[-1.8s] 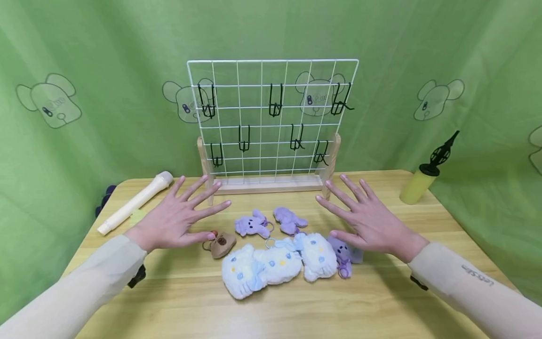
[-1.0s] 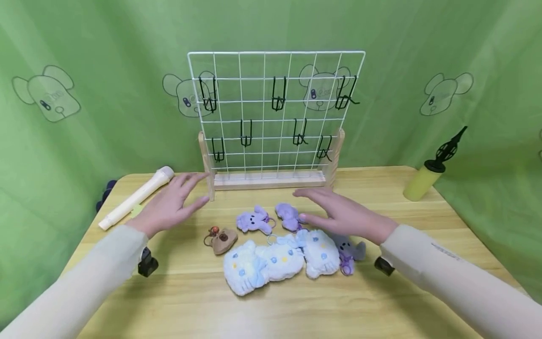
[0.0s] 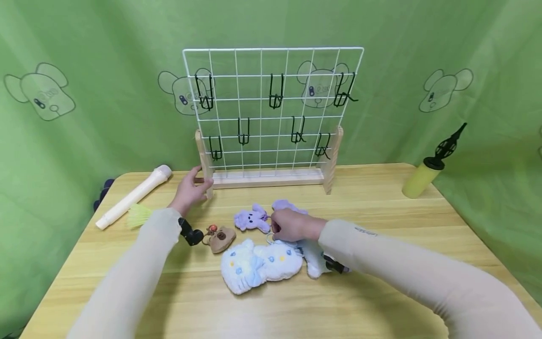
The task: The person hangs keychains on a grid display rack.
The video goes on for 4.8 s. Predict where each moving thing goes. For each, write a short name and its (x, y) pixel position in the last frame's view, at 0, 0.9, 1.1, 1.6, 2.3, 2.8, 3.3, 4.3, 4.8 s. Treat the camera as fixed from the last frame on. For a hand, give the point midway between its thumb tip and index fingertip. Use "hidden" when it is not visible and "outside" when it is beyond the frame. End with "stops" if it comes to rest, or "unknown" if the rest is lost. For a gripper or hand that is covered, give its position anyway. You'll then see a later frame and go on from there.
white cat plush keychain: (279, 262) (281, 264) (281, 264) (282, 262) (250, 200) (206, 148) (206, 142) (213, 137) (213, 137)
right hand: (288, 235) (284, 233) (284, 229) (284, 221) (260, 156) (223, 102) (222, 102) (246, 118) (271, 206)

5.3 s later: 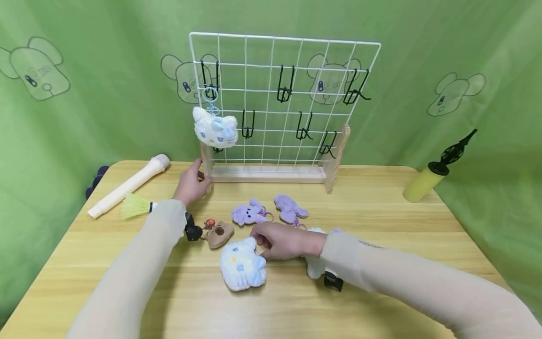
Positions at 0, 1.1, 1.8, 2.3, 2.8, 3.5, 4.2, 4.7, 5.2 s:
white cat plush keychain: (242, 265) (241, 269) (242, 264) (256, 243) (283, 162) (284, 136) (284, 132) stops
right hand: (271, 249) (273, 250) (273, 228) (279, 203) (307, 122) (308, 97) (307, 101) (326, 113) (318, 202)

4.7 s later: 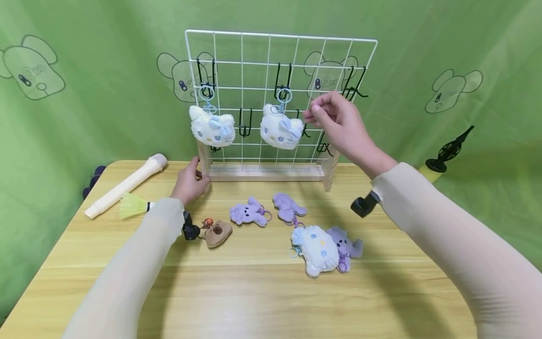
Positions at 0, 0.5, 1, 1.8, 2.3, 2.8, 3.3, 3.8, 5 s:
white cat plush keychain: (318, 250) (318, 250) (318, 250) (337, 262) (338, 263) (344, 266) (343, 268) (334, 264) (324, 205)
right hand: (323, 111) (315, 200) (310, 232) (318, 245) (320, 246) (329, 254) (329, 256) (329, 242) (348, 173)

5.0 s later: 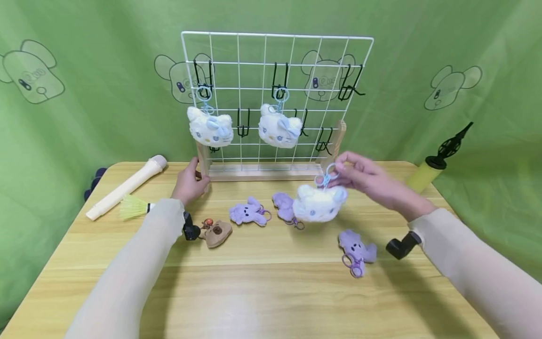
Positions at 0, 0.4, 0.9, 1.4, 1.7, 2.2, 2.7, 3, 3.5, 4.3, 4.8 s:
white cat plush keychain: (320, 203) (349, 152) (347, 134) (339, 131) stops
right hand: (346, 171) (382, 114) (380, 94) (368, 97) (366, 98) (374, 100) (382, 100) (338, 135) (285, 205) (279, 214) (280, 204)

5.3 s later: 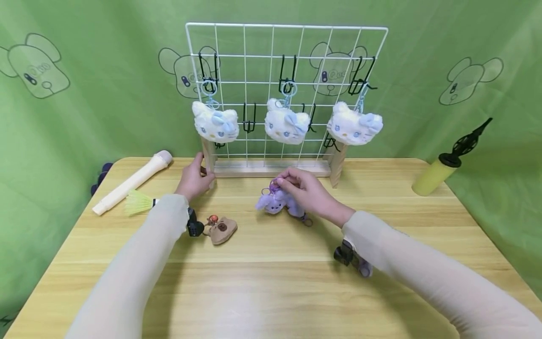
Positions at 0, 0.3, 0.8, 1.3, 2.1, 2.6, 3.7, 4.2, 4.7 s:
purple bunny plush keychain: (272, 202) (265, 197) (255, 173) (248, 159) (250, 154) stops
right hand: (290, 182) (284, 174) (273, 144) (267, 130) (272, 141) (297, 182) (313, 213) stops

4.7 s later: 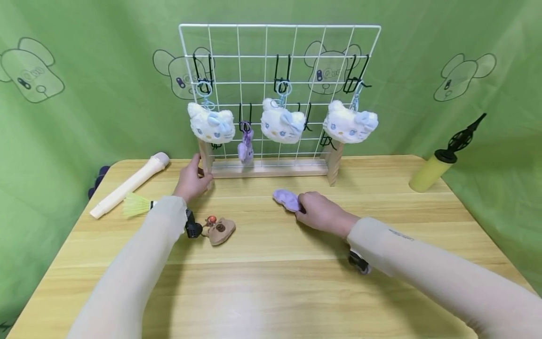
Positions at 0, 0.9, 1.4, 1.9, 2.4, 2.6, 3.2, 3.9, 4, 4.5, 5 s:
purple bunny plush keychain: (286, 200) (286, 205) (300, 210) (309, 167) (302, 158) (302, 156) (301, 151) stops
right hand: (312, 213) (313, 201) (321, 182) (333, 138) (327, 132) (326, 133) (333, 135) (272, 185) (257, 194) (220, 222) (222, 229)

